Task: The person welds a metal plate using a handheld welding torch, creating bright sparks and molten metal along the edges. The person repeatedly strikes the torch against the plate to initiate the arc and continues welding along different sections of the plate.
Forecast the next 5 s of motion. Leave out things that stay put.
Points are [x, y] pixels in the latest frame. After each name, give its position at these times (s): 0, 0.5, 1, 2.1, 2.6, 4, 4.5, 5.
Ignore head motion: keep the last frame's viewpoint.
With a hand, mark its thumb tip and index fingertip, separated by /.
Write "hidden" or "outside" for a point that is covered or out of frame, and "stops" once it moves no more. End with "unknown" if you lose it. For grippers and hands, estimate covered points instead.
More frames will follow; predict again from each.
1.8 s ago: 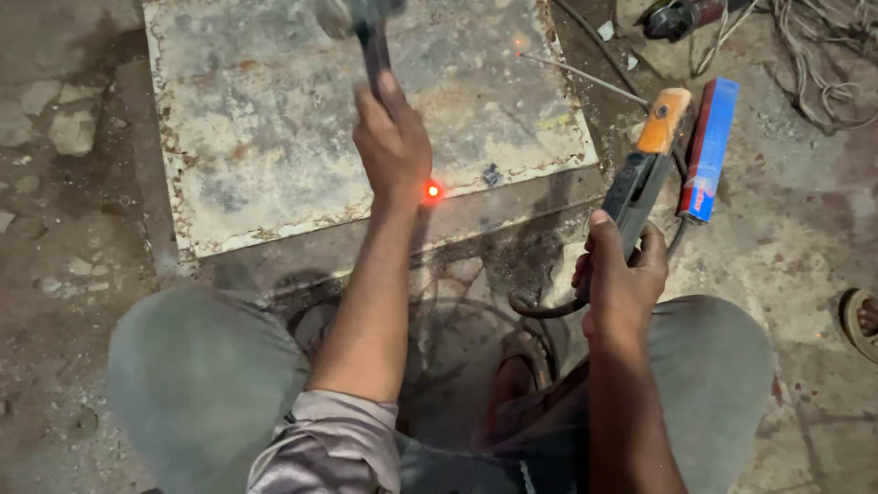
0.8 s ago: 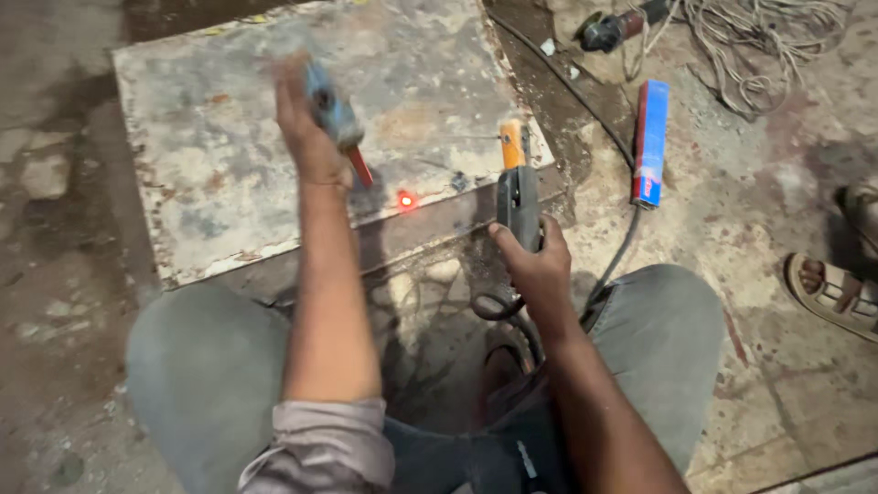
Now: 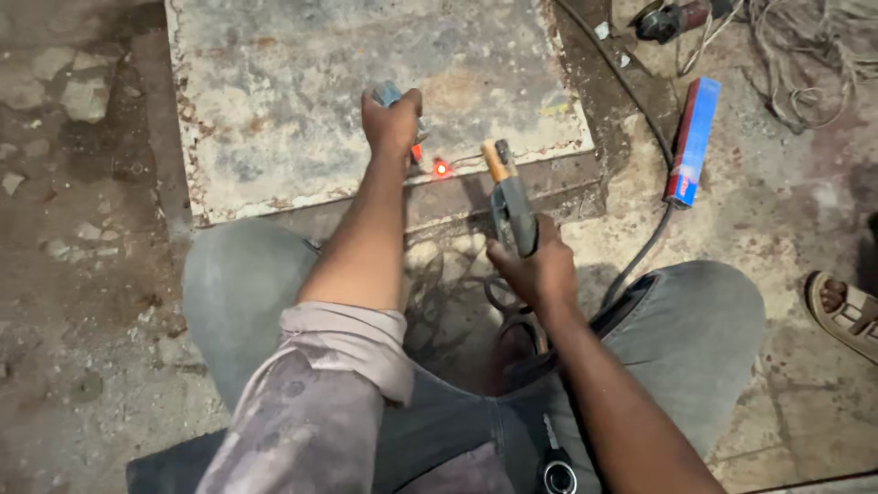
steel hammer with blue-grey head: [395, 110] [382, 127] [393, 105] [378, 116] [376, 115] [394, 119] [400, 117] [402, 113]
black and orange welding electrode holder: [512, 203] [509, 214] [534, 223] [492, 223] [491, 219] stops
left hand: [413, 106]/[393, 96] [388, 119]/[376, 108] [415, 105]/[402, 105] [396, 114]/[384, 107] [396, 112]/[389, 118] [411, 119]/[398, 122] stops
right hand: [493, 249]/[530, 229] [486, 276]/[529, 229] [505, 260]/[534, 246] [479, 266]/[513, 237] [478, 263]/[511, 232] [477, 260]/[512, 223] [481, 256]/[506, 234] [477, 258]/[504, 230]

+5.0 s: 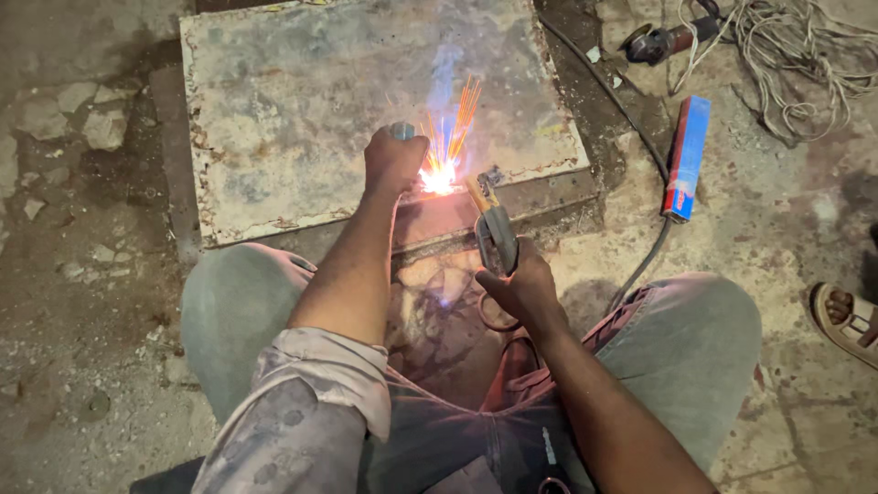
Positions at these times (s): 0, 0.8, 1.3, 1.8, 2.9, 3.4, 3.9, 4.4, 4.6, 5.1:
steel hammer with blue-grey head: [403, 136] [406, 135] [406, 135] [399, 135] [392, 128] [396, 132] [420, 145] [423, 54] [440, 207] [397, 76]
black and orange welding electrode holder: [494, 231] [495, 230] [496, 226] [499, 221] [509, 213] [552, 196] [564, 200] [588, 174] [614, 190] [623, 171]
left hand: [418, 140]/[404, 142] [420, 140]/[403, 141] [417, 142]/[403, 142] [413, 139]/[405, 143] [410, 128]/[403, 137] [377, 114]/[399, 137] [447, 162]/[432, 148] [440, 98]/[437, 86] [445, 208]/[423, 206] [421, 131]/[405, 122]
right hand: [479, 273]/[504, 246] [482, 273]/[512, 248] [479, 272]/[515, 247] [484, 268]/[515, 243] [488, 256]/[520, 239] [520, 224]/[547, 219] [535, 221]/[558, 224] [555, 202]/[577, 199] [577, 210]/[597, 211] [582, 201]/[600, 198]

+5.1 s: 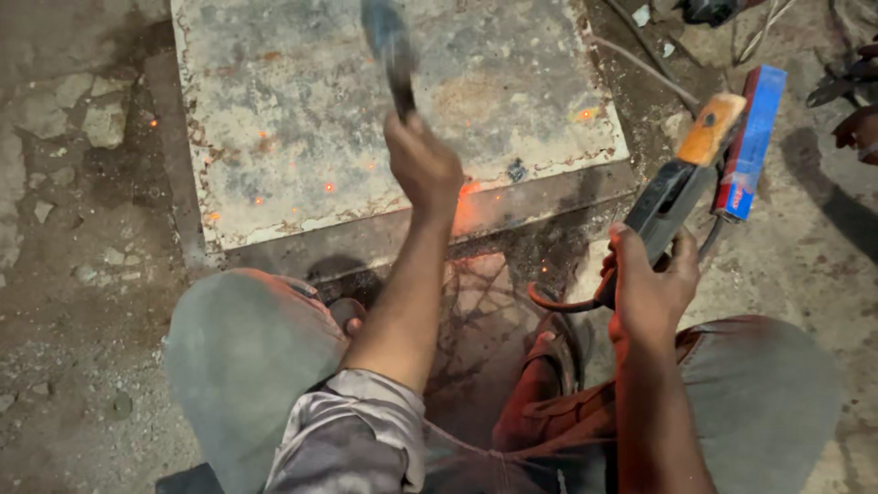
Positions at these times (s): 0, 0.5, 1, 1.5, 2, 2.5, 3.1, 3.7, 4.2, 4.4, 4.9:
steel hammer with blue-grey head: [397, 69] [431, 95] [442, 180] [359, 118] [404, 126] [413, 144] [391, 147] [379, 151] [365, 114] [397, 149] [387, 152]
black and orange welding electrode holder: [672, 192] [663, 193] [644, 200] [542, 221] [543, 225] [536, 241] [505, 248] [502, 245] [517, 245] [518, 237] [504, 244]
left hand: [426, 134]/[409, 123] [444, 142]/[440, 143] [443, 196]/[442, 211] [365, 83]/[367, 84] [391, 112]/[407, 95] [406, 133]/[417, 128] [375, 130]/[389, 120] [362, 142]/[375, 128] [344, 105]/[368, 99] [383, 132]/[393, 130] [373, 143]/[385, 137]
right hand: [618, 227]/[640, 222] [614, 228]/[635, 224] [596, 234]/[618, 234] [517, 267]/[552, 244] [515, 271]/[553, 250] [511, 290]/[550, 264] [492, 296]/[525, 270] [488, 296]/[528, 259] [503, 296]/[537, 266] [498, 284]/[535, 255] [488, 290]/[525, 266]

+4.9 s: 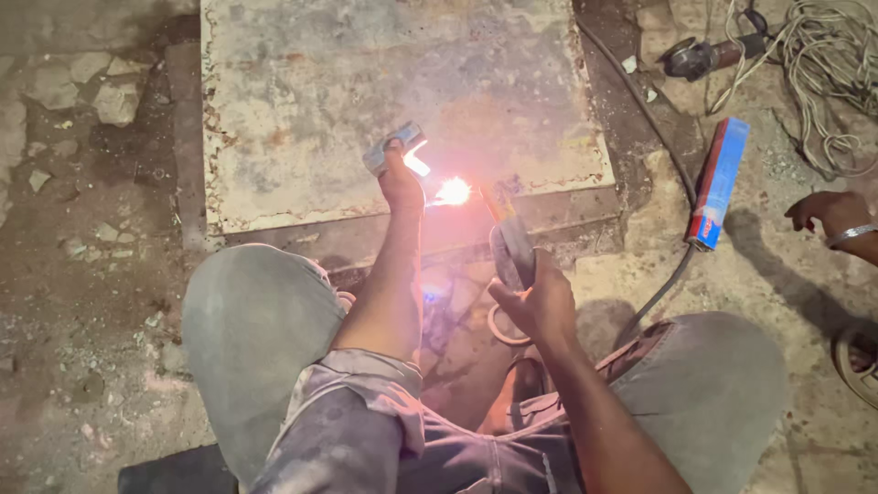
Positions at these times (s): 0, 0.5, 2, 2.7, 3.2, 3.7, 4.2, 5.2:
steel hammer with blue-grey head: [402, 154] [398, 152] hidden hidden [326, 190] [326, 195] [328, 176] [316, 175]
black and orange welding electrode holder: [509, 243] [517, 235] [436, 234] [448, 234] [384, 301] [374, 292] [359, 280] [363, 270]
right hand: [492, 284]/[526, 265] [495, 279]/[534, 251] [423, 281]/[454, 256] [435, 285]/[470, 245] [406, 335]/[411, 286] [404, 326]/[392, 272] [382, 322]/[385, 270] [374, 322]/[393, 261]

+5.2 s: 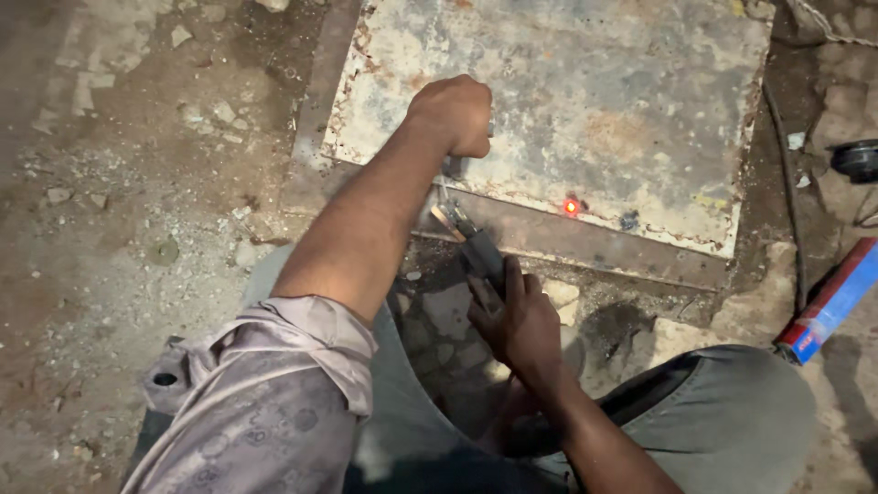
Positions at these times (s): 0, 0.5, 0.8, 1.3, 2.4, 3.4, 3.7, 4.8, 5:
steel hammer with blue-grey head: [473, 140] [471, 134] [471, 137] [471, 135] [486, 148] [485, 149] [487, 151] stops
black and orange welding electrode holder: [477, 252] [481, 259] [481, 260] [477, 256] [470, 269] stops
left hand: [473, 144]/[470, 126] [468, 141]/[467, 127] [468, 144]/[468, 129] [465, 145]/[465, 135] [481, 148]/[484, 133] [479, 154]/[489, 141] stops

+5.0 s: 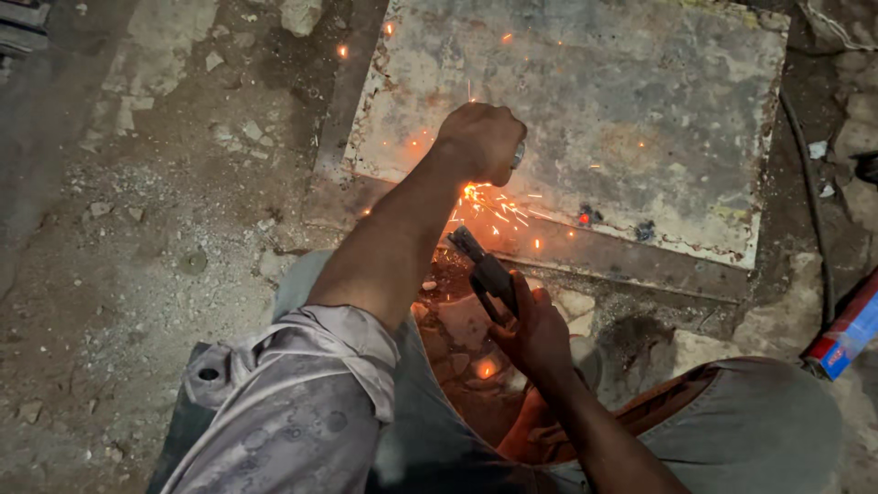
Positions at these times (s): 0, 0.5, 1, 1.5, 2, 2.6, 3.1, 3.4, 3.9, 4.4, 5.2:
steel hammer with blue-grey head: [505, 161] [504, 160] [499, 163] [498, 156] [489, 145] [491, 149] [496, 149] [497, 151] stops
left hand: [494, 165]/[501, 152] [491, 164]/[501, 152] [491, 164]/[499, 152] [490, 161]/[497, 145] [487, 154]/[489, 132] [490, 157]/[494, 137] [492, 157]/[496, 138] [496, 155]/[499, 135] [490, 158]/[495, 143] [494, 158]/[498, 143] [497, 160]/[503, 142]

